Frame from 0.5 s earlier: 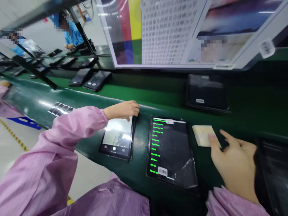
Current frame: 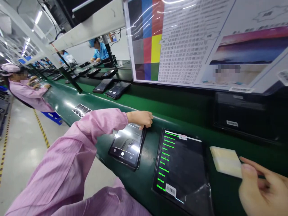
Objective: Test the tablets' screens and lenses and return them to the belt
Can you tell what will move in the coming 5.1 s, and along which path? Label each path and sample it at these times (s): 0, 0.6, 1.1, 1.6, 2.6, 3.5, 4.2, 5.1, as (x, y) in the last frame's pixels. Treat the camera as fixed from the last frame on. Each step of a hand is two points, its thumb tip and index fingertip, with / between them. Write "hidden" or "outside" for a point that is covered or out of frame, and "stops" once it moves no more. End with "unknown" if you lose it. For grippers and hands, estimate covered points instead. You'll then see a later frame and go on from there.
black tablet with one small label: (129, 143) (129, 143) (129, 143) (131, 139) (168, 102) (181, 106) stops
black tablet with two side-by-side stickers: (118, 89) (118, 89) (118, 89) (118, 89) (118, 89) hidden (135, 122) (126, 142)
left hand: (144, 126)/(144, 127) (117, 133)/(125, 132) (125, 138)/(132, 138) (119, 149)/(118, 129) (153, 113)/(147, 98) unknown

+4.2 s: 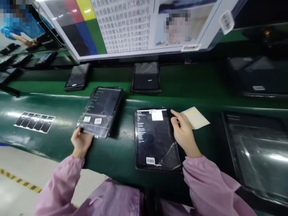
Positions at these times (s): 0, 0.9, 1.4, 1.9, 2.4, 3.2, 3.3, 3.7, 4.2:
black tablet with two side-by-side stickers: (101, 112) (103, 137) (103, 138) (104, 139) stops
left hand: (80, 126)/(83, 123) (91, 130)/(87, 120) (98, 124)/(91, 115) (99, 122)/(93, 113) (98, 120)/(96, 113) (97, 119)/(97, 109) (97, 119)/(97, 109) (107, 111)/(108, 104) (123, 113)/(127, 104)

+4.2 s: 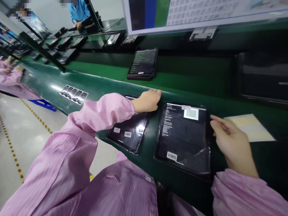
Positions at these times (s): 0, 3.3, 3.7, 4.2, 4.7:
left hand: (152, 104)/(158, 96) (122, 120)/(114, 106) (127, 121)/(117, 105) (129, 118)/(115, 102) (122, 129)/(114, 112)
right hand: (210, 122)/(208, 116) (194, 143)/(214, 129) (192, 138)/(215, 125) (188, 135)/(216, 124) (194, 134)/(219, 125)

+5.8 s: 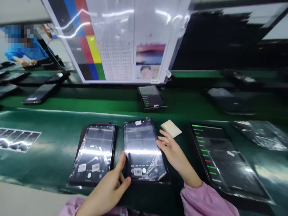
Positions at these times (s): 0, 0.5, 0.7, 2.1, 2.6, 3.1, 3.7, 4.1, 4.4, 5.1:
black tablet with top and bottom stickers: (144, 150) (129, 125) (126, 114) hidden hidden (145, 146) stops
black tablet with two side-by-side stickers: (94, 155) (94, 155) (94, 155) (94, 155) (100, 145) (108, 142) (110, 105) (111, 102) (117, 99) (95, 143)
left hand: (129, 176)/(123, 151) (123, 155)/(102, 131) (122, 162)/(79, 136) (104, 173)/(103, 138) (81, 151)/(81, 139) (87, 147)/(90, 138) (109, 151)/(55, 125) (111, 152)/(50, 131) (116, 172)/(51, 130) (69, 148)/(84, 145)
right hand: (157, 137)/(158, 130) (166, 119)/(150, 109) (184, 112)/(161, 96) unknown

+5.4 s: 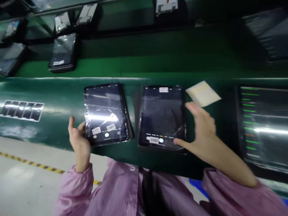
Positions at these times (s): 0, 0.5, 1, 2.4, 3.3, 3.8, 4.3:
white foam block: (203, 94) (202, 94) (198, 118) (131, 103) (214, 137) stops
left hand: (74, 126)/(73, 116) (115, 143)/(118, 133) (153, 153)/(156, 141) (101, 133)/(82, 117) (122, 94)/(122, 93) (100, 102)/(106, 102) (96, 115)/(106, 112)
right hand: (174, 131)/(188, 102) (189, 95)/(204, 84) (198, 125)/(207, 105) (124, 110)/(120, 96) (169, 100)/(179, 87) (170, 100)/(183, 89) (159, 111)/(183, 89)

